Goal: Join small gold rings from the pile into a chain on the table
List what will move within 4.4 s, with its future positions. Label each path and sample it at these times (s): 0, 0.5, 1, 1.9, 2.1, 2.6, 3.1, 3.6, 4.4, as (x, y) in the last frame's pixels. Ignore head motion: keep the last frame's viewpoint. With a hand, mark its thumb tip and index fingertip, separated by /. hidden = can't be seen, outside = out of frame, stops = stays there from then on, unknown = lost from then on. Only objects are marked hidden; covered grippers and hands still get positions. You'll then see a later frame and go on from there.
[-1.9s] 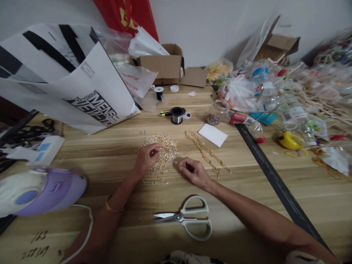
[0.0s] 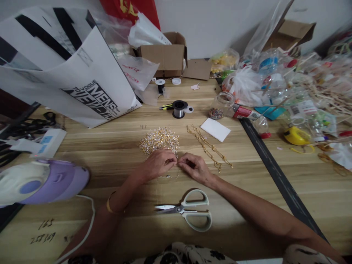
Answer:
left hand: (175, 162)/(176, 166) (165, 163)/(164, 167) (165, 157)/(164, 161) (165, 154)/(164, 158) (154, 151)/(155, 154) (152, 154)/(151, 159) (160, 166)/(160, 170) (163, 169)/(162, 173) (161, 161)/(160, 166)

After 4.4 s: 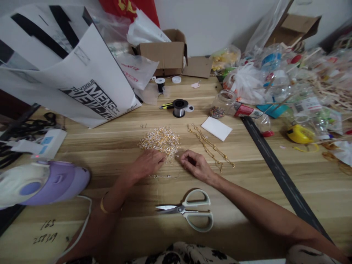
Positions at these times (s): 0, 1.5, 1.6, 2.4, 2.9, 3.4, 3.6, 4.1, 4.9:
left hand: (162, 161)/(160, 166) (177, 162)/(178, 163) (178, 161)/(178, 163) (173, 158)/(173, 159) (172, 153)/(172, 156) (168, 151)/(170, 154) (168, 153)/(169, 156) (170, 159)/(169, 162) (169, 156)/(169, 159)

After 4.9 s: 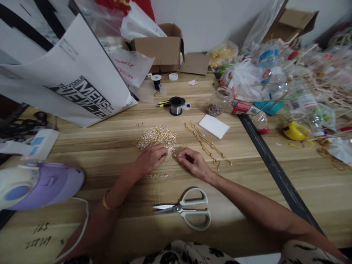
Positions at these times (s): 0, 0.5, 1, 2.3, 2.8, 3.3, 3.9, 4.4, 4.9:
left hand: (166, 155)/(165, 158) (164, 153)/(165, 155) (168, 154)/(167, 151) (175, 158)/(174, 156) (176, 159)/(175, 157) stops

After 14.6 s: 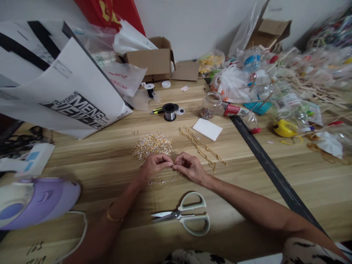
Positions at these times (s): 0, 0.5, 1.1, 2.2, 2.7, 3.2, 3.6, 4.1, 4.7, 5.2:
left hand: (174, 165)/(172, 166) (173, 163)/(172, 165) (172, 163)/(171, 165) (162, 159)/(163, 163) (163, 159)/(163, 162) (170, 164)/(170, 163) (170, 163)/(169, 167) (168, 159)/(171, 159) (165, 156)/(166, 159) (169, 158)/(169, 160)
right hand: (173, 168)/(176, 165) (175, 166)/(176, 163) (174, 165)/(174, 166) (176, 162)/(175, 162) (177, 161)/(177, 164) (175, 164)/(175, 166) (173, 165)/(173, 167) (178, 160)/(178, 163) stops

